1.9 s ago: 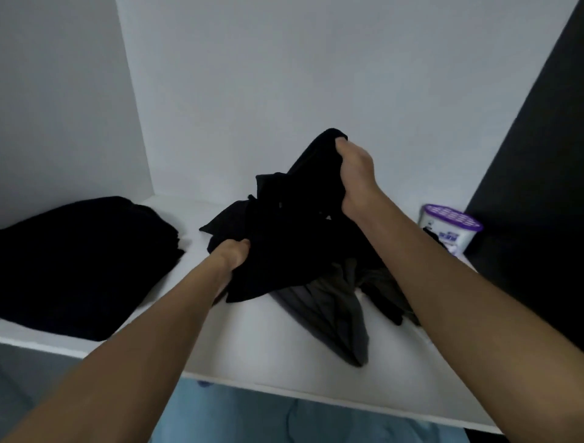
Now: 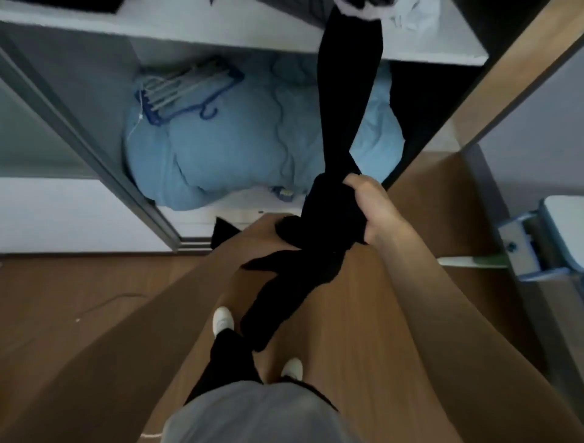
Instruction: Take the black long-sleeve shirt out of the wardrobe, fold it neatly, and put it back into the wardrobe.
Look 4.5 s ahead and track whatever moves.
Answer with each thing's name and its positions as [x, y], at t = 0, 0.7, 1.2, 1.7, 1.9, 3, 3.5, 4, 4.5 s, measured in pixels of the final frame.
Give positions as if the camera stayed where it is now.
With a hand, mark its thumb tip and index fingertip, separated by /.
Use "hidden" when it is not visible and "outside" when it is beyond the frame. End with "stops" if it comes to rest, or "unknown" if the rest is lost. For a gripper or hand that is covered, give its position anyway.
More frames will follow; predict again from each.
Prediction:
black long-sleeve shirt: [324, 219] [309, 282] [219, 252] [211, 276] [217, 284] [194, 316] [199, 305] [198, 329] [213, 314]
left hand: [298, 248]/[303, 232] [320, 241]/[311, 236] [211, 160]/[219, 177] [167, 182]/[164, 201] [164, 202]/[164, 216] [221, 243]/[200, 269] [212, 256]/[221, 262] [196, 256]/[188, 247] [185, 284]/[176, 282]
right hand: [338, 180]/[328, 182] [364, 217]/[366, 218] [294, 250]/[294, 259] [266, 266]/[270, 273] [283, 274]/[282, 276] [233, 245]/[220, 266] [237, 250]/[238, 245] [198, 254]/[222, 259] [179, 240]/[196, 262]

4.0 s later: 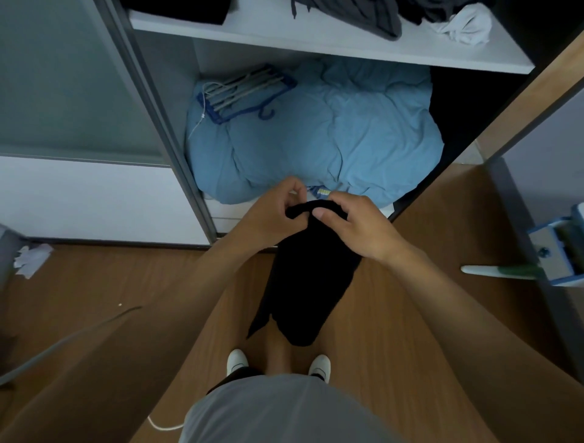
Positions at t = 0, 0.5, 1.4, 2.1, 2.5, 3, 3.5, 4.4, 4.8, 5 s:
black long-sleeve shirt: [308, 272] [317, 263] [281, 249] [291, 256] [311, 266] [292, 264] [291, 273] [294, 249] [306, 278] [314, 281]
left hand: [306, 215]/[305, 204] [287, 241]/[273, 243] [226, 214]/[242, 214] [240, 216]/[255, 217] [252, 257]/[262, 261] [237, 229]/[251, 228] [227, 222]/[233, 231] [228, 231]/[245, 234] [235, 244]/[250, 245] [246, 242]/[258, 242]
right hand: [313, 209]/[327, 218] [305, 195]/[316, 214] [324, 217]/[313, 217] [285, 226]/[313, 240] [300, 214]/[300, 227] [329, 236]/[305, 234] [296, 251]/[284, 248] [324, 214]/[332, 235] [303, 250]/[320, 259] [297, 249]/[312, 257]

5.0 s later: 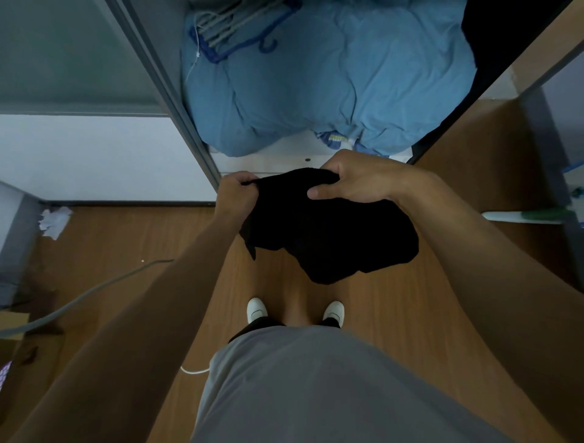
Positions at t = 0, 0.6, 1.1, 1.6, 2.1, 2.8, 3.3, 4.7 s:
black long-sleeve shirt: [327, 227] [320, 216] [330, 207] [309, 219] [308, 197] [315, 204] [321, 217] [311, 202]
left hand: [254, 190]/[266, 188] [289, 193]/[286, 182] [323, 211]/[321, 200] [294, 192]/[297, 194] [290, 149]/[301, 159] [293, 140]/[311, 158] [302, 202]/[302, 195] [261, 157]/[283, 170]
right hand: [307, 191]/[324, 199] [292, 177]/[316, 188] [290, 152]/[321, 155] [332, 205]/[331, 202] [344, 177]/[324, 189] [343, 188]/[334, 178] [337, 179]/[331, 179] [353, 172]/[336, 171]

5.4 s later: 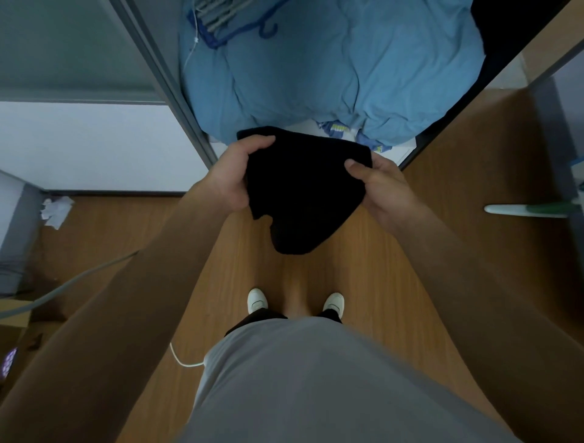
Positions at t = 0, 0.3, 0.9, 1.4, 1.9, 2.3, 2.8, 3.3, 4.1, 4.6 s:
black long-sleeve shirt: [304, 185] [304, 187] [311, 196] [302, 199] [313, 189] [303, 193] [279, 193] [241, 166] outside outside
left hand: [276, 142]/[284, 149] [273, 140]/[275, 150] [269, 182]/[273, 152] [272, 172]/[265, 166] [285, 183]/[282, 170] [289, 155]/[287, 153] [244, 173]/[249, 171] [192, 149]/[198, 138] outside outside
right hand: [344, 166]/[337, 157] [356, 154]/[347, 130] [339, 189]/[330, 151] [356, 184]/[337, 178] [351, 160]/[333, 141] [344, 178]/[331, 178] [318, 150]/[309, 152] [296, 156]/[288, 146] outside outside

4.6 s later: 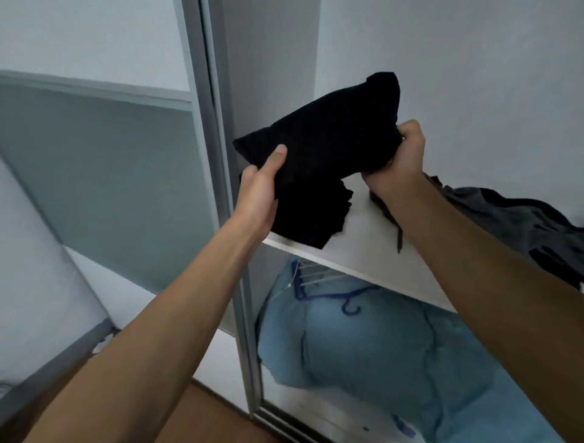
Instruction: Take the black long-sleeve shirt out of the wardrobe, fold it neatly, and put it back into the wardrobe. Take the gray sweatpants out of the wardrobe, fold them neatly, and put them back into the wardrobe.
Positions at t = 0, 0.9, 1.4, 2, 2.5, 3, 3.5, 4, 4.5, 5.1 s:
black long-sleeve shirt: [328, 132] [302, 179] [301, 182] [293, 184] stops
gray sweatpants: [511, 228] [511, 228] [511, 228] [511, 228] [474, 221] [493, 228] [497, 224] [456, 278] [491, 362] outside
left hand: [286, 149]/[284, 158] [273, 164]/[256, 160] [311, 189]/[296, 173] [327, 181]/[326, 173] [411, 208]/[410, 217] [458, 206]/[437, 230] [473, 202]/[471, 197] [457, 284]/[457, 272] [490, 380]/[477, 359] outside
right hand: [383, 133]/[399, 145] [320, 141]/[328, 153] [320, 152]/[315, 146] [371, 190]/[357, 187] [502, 231]/[512, 221] [506, 205]/[502, 215] [503, 239]/[491, 252] [479, 261]/[458, 259] outside/[480, 420] outside

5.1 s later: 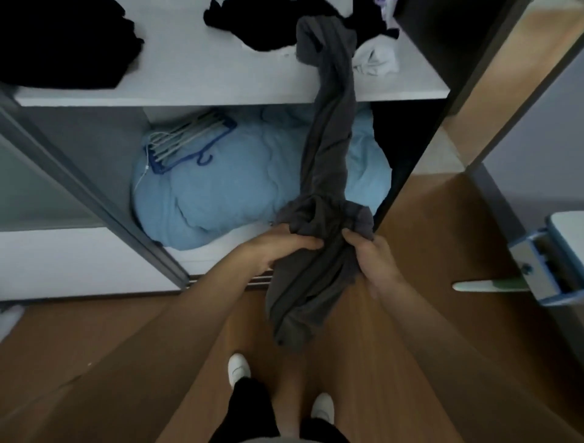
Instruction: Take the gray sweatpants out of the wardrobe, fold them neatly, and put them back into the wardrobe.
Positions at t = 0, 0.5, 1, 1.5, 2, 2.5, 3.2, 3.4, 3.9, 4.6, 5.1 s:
gray sweatpants: [319, 242] [352, 284] [273, 298] [253, 291] [252, 297] [204, 298] [157, 310] [150, 317] [213, 312] [234, 313] [231, 325]
left hand: [326, 246]/[321, 235] [256, 197]/[247, 198] [194, 246]/[196, 242] [240, 284]/[245, 278] [219, 262]/[215, 270] [213, 245]/[194, 250] [157, 267]/[160, 261] [150, 268]/[148, 269] [138, 299]/[148, 294] [203, 288]/[199, 276] [196, 277]/[218, 273]
right hand: [343, 225]/[337, 230] [397, 240]/[387, 235] [324, 237]/[313, 233] [258, 231]/[276, 238] [318, 237]/[307, 244] [206, 288]/[221, 230] [200, 253]/[192, 259] [187, 277]/[202, 284] [180, 274]/[205, 273] [204, 281]/[229, 280] [224, 264]/[247, 270]

